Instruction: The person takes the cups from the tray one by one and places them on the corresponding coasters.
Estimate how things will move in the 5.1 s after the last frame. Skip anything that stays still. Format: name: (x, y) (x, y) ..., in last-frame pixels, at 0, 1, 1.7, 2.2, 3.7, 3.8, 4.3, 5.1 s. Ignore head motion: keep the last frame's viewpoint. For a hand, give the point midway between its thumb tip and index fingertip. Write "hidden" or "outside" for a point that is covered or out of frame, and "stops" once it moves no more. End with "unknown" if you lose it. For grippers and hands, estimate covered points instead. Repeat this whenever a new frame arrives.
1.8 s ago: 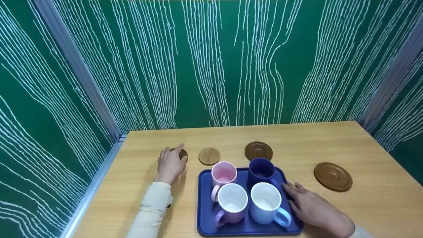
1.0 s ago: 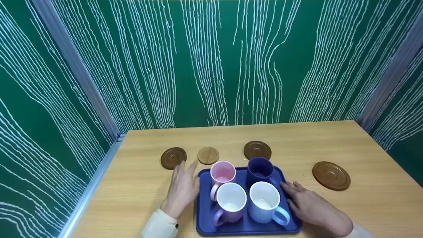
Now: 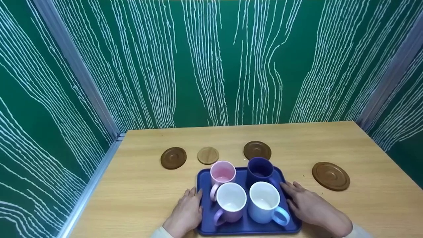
large brown wooden saucer: (330, 177) (330, 177) (329, 175) (329, 175) (315, 165) (313, 163) (306, 156) (301, 151)
right hand: (292, 191) (292, 191) (323, 171) (323, 173) (311, 162) (309, 161) (303, 154) (298, 149)

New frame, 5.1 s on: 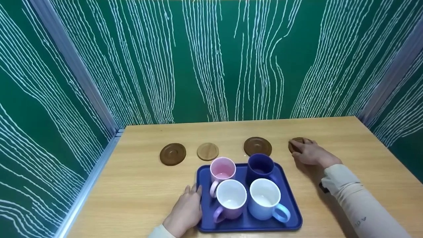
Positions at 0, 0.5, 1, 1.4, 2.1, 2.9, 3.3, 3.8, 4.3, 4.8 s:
left hand: (210, 192) (209, 192) (209, 192) (209, 192) (209, 192) (210, 191) (209, 192) (210, 192) (211, 178) (222, 184)
right hand: (299, 145) (299, 144) (299, 144) (300, 141) (298, 163) (293, 188) stops

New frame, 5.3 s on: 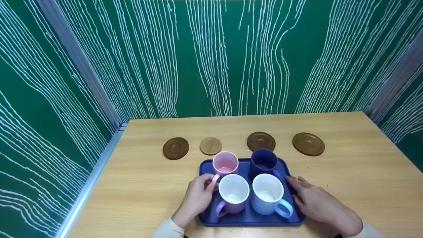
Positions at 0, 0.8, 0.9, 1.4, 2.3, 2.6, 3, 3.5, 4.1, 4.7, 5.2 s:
pink mug: (225, 167) (225, 166) (225, 166) (215, 157) (182, 130) (175, 131) (172, 134) (170, 136) (173, 139) stops
left hand: (226, 181) (224, 182) (224, 181) (216, 171) (188, 145) (182, 143) (179, 145) (178, 147) (182, 150) stops

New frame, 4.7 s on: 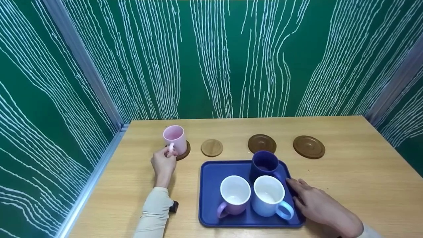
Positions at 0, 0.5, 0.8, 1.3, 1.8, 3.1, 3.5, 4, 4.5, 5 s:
purple mug with white interior: (235, 195) (235, 195) (235, 195) (235, 195) (235, 195) (235, 195) (235, 194) (235, 194) (234, 191) (224, 160)
left hand: (182, 151) (182, 151) (183, 150) (173, 142) (195, 145) (233, 210) (234, 211) (234, 210) (233, 205) (228, 173)

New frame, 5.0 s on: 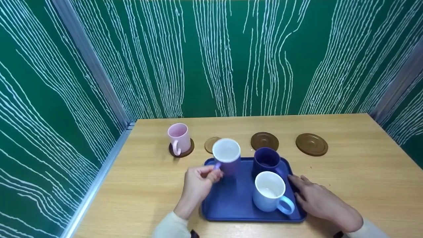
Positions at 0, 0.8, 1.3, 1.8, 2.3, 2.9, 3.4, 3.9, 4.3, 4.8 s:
purple mug with white interior: (227, 157) (213, 129) (213, 128) (213, 131) (213, 133) stops
left hand: (230, 169) (223, 139) (223, 138) (224, 139) (224, 141) (225, 141) (226, 142) (227, 142) (226, 142) (222, 140)

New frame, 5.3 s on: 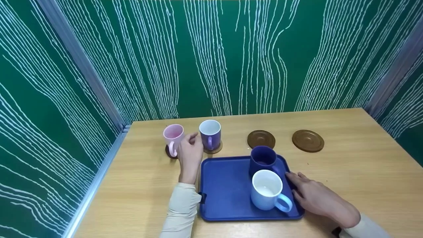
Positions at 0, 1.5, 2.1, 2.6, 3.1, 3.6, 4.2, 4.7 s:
left hand: (207, 133) (214, 171) (214, 175) (214, 178) stops

